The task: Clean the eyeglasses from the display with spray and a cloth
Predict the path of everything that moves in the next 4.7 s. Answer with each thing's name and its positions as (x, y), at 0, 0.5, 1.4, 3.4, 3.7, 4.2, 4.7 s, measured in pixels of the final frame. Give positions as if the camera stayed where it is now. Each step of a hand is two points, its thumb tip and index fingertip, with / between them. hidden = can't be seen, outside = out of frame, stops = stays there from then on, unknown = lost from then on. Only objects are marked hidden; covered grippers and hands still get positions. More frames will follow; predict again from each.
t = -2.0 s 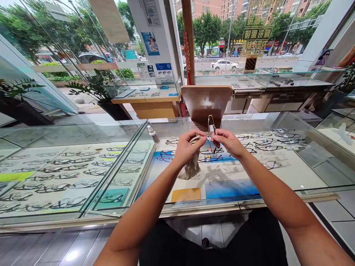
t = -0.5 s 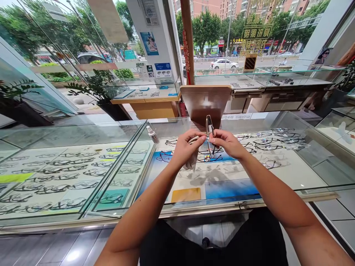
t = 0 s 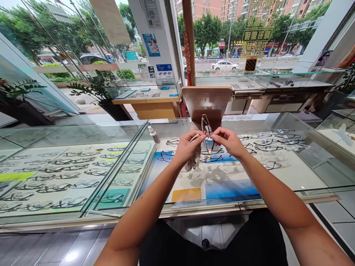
thin dark-rimmed eyeglasses: (207, 133) (210, 132) (202, 127) (223, 124) (214, 130) (204, 135) (204, 135)
beige cleaning cloth: (194, 157) (194, 157) (191, 156) (174, 162) stops
small spray bottle: (154, 134) (154, 134) (154, 134) hidden (185, 134) (194, 137) (193, 138)
right hand: (211, 136)/(213, 139) (216, 130)/(228, 117) (220, 140)/(214, 128) (219, 128)/(212, 131) (213, 133)/(206, 138) (207, 142)/(199, 150) (206, 142)/(199, 149)

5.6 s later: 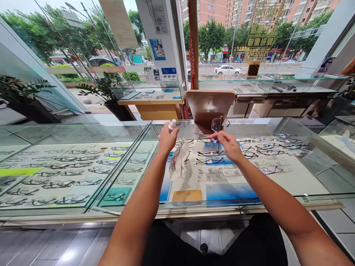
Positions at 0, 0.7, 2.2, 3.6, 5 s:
beige cleaning cloth: (179, 159) (179, 159) (203, 145) (214, 161) (208, 157)
small spray bottle: (172, 126) hidden (158, 133) stops
right hand: (217, 134)/(208, 139) (216, 134)/(209, 140) (220, 133)/(213, 135) (217, 138)/(208, 141) (214, 141)/(210, 141)

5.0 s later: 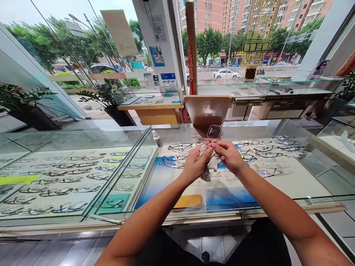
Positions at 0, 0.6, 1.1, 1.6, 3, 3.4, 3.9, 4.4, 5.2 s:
thin dark-rimmed eyeglasses: (214, 138) (213, 138) (214, 136) (212, 132) (207, 124) (209, 120) (217, 112) (215, 113) (210, 102)
beige cleaning cloth: (206, 161) (206, 158) (209, 158) (204, 154) (197, 131) (198, 125) (182, 121) (182, 113) (178, 113)
left hand: (213, 148)/(214, 150) (214, 149)/(214, 147) (217, 154)/(216, 145) (201, 135)/(205, 142) (199, 96)/(197, 115) (206, 103)/(200, 114) (178, 87)/(183, 101) (208, 119)/(200, 95) (204, 112)/(184, 84)
right hand: (212, 145)/(208, 145) (212, 144)/(208, 144) (214, 143)/(211, 143) (213, 139)/(210, 141) (204, 123)/(207, 131) (207, 120)/(207, 128) (220, 110)/(223, 117) (218, 114)/(219, 121) (241, 91)/(247, 99)

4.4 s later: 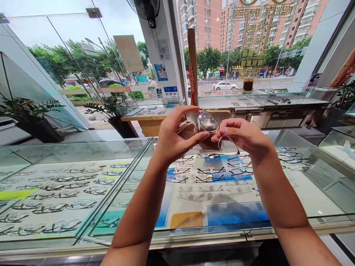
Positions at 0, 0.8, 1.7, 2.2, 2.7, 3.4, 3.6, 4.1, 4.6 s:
thin dark-rimmed eyeglasses: (216, 129) (211, 120) (199, 107) (204, 105) (203, 107) (205, 108) (205, 108) stops
beige cleaning cloth: (185, 129) (181, 130) (172, 127) (176, 126) stops
left hand: (210, 134)/(202, 113) (206, 128)/(187, 103) (201, 122)/(188, 101) (195, 116)/(177, 99) (195, 120)/(177, 104) (198, 121)/(177, 106) (197, 120)/(177, 104) (197, 118)/(181, 103) (199, 119)/(184, 103)
right hand: (219, 130)/(220, 136) (239, 109)/(246, 116) (224, 122)/(231, 105) (228, 117)/(237, 102) (225, 116)/(233, 105) (226, 119)/(231, 106) (225, 118)/(229, 106) (229, 117)/(237, 103) (230, 118)/(242, 101)

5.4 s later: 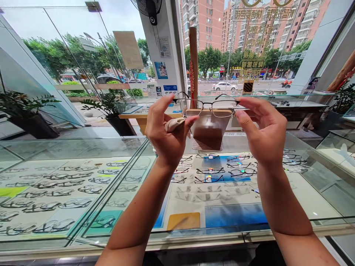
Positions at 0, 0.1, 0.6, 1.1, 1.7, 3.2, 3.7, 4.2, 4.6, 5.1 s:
thin dark-rimmed eyeglasses: (207, 107) (208, 108) (210, 111) (210, 109) (209, 109) (220, 117) (207, 131) (215, 159) (214, 160) hidden
beige cleaning cloth: (175, 125) (176, 125) (177, 126) (178, 127) (183, 133) (196, 158) (165, 149) (175, 159) (185, 164) (190, 158)
left hand: (197, 120)/(173, 97) (198, 121)/(175, 97) (196, 122)/(176, 97) (202, 119)/(181, 100) (201, 120)/(181, 103) (207, 117)/(217, 135) (186, 129)/(179, 135) (196, 144)/(191, 147) (199, 152)/(198, 150) (198, 158)/(195, 153)
right hand: (238, 113)/(237, 101) (240, 110)/(238, 102) (242, 106)/(243, 107) (241, 107)/(239, 109) (241, 106)/(239, 109) (220, 126)/(218, 123) (212, 142)/(213, 143) (212, 162)/(212, 163) (212, 162)/(210, 162) (212, 164)/(211, 165)

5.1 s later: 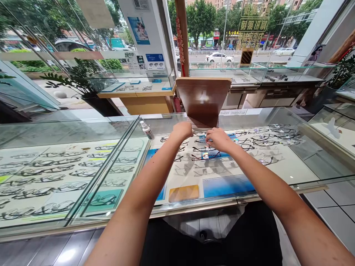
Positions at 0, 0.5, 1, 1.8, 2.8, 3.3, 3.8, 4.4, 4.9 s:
beige cleaning cloth: (185, 136) (189, 130) (194, 123) (189, 149) (190, 147) (191, 146) (189, 145) (190, 146) (190, 149)
dark-framed eyeglasses with tag: (200, 135) (201, 133) (201, 127) (209, 117) (203, 125) (200, 121) (196, 121) (200, 120) (203, 122)
left hand: (192, 137)/(190, 132) (193, 136)/(191, 132) (193, 126)/(193, 125) (203, 131)/(198, 137) (205, 135)/(202, 129) (203, 132)/(199, 127) (201, 131)/(195, 125) (203, 133)/(200, 127) (206, 135)/(199, 128)
right hand: (208, 142)/(207, 143) (207, 136)/(208, 136) (205, 135)/(207, 137) (210, 119)/(210, 124) (206, 127)/(206, 132) (214, 128)/(214, 124) (211, 133)/(205, 128) (217, 125)/(212, 114) (205, 127)/(202, 126)

